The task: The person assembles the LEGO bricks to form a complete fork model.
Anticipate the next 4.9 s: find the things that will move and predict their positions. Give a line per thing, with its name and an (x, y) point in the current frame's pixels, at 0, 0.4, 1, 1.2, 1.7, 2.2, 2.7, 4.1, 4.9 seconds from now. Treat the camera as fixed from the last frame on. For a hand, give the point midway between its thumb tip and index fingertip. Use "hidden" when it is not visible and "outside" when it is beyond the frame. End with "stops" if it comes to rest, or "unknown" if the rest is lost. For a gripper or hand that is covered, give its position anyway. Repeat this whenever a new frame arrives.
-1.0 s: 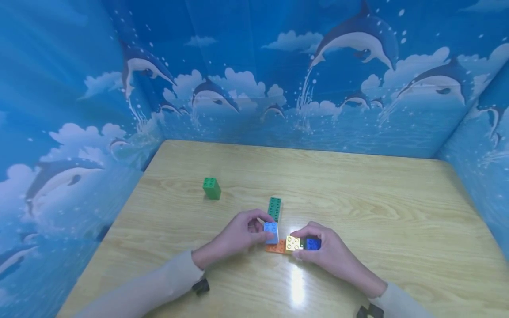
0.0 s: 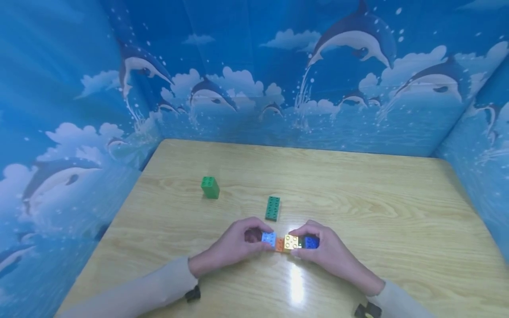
flat dark green 2x4 brick: (273, 208) (273, 208) (273, 208) (273, 208) (273, 208) (273, 208) (276, 210) (287, 218) (287, 218)
left hand: (272, 241) (274, 242) (273, 243) (273, 242) (260, 212) (270, 206) (277, 212) (273, 216) (269, 244)
right hand: (290, 244) (289, 244) (289, 245) (289, 245) (289, 245) (289, 244) (289, 245) (291, 241) (312, 249)

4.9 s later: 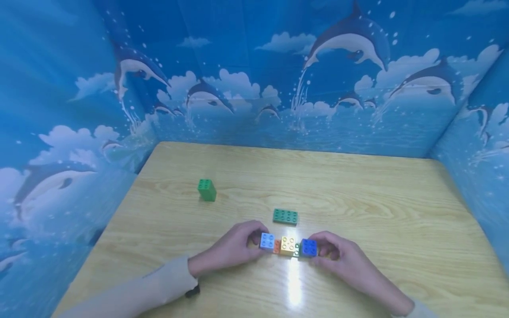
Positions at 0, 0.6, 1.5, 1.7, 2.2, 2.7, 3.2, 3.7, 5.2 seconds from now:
light blue square brick: (267, 242) (265, 229) (268, 205) stops
assembly of yellow and dark blue bricks on orange and lime plates: (288, 246) (285, 236) (287, 210) stops
left hand: (267, 246) (263, 233) (266, 206) (266, 206) (267, 210) (275, 208) (283, 210) (283, 210) (218, 214)
right hand: (310, 251) (308, 239) (309, 211) (309, 210) (308, 214) (299, 208) (290, 209) stops

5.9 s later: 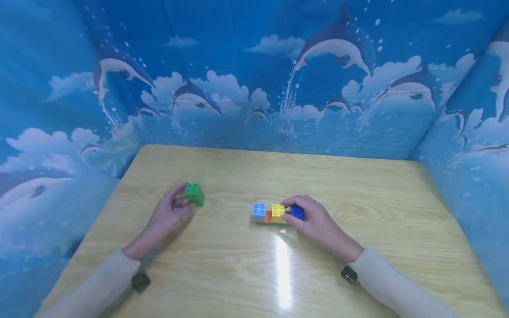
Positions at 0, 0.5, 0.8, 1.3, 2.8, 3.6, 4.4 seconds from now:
tall green brick stack: (195, 195) (195, 194) (196, 195) (202, 201) (261, 242) (282, 245) (281, 249)
left hand: (189, 194) (195, 195) (195, 197) (200, 204) (259, 242) (278, 246) (250, 216)
right hand: (280, 212) (281, 211) (280, 212) (281, 212) (280, 211) (281, 211) (296, 207)

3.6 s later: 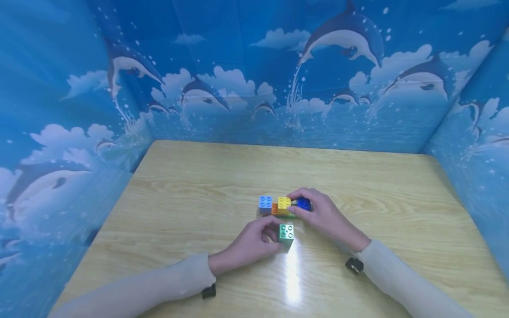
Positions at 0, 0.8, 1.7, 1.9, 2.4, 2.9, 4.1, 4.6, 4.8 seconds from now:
light blue square brick: (266, 205) (266, 205) (268, 196) (268, 195) (267, 203) (267, 212) (265, 222) stops
assembly of yellow and dark blue bricks on orange and lime plates: (284, 206) (284, 206) (288, 199) (289, 199) (289, 206) (289, 214) (289, 226) stops
flat dark green 2x4 brick: hidden hidden (287, 214) (288, 215) (288, 224) (288, 230) (287, 238) (288, 235) (286, 234)
left hand: (284, 238) (256, 210) (266, 200) (266, 198) (264, 205) (264, 213) (261, 224) stops
right hand: (287, 205) (302, 201) (308, 199) (311, 198) (314, 204) (314, 212) (317, 229) (314, 222) (313, 223)

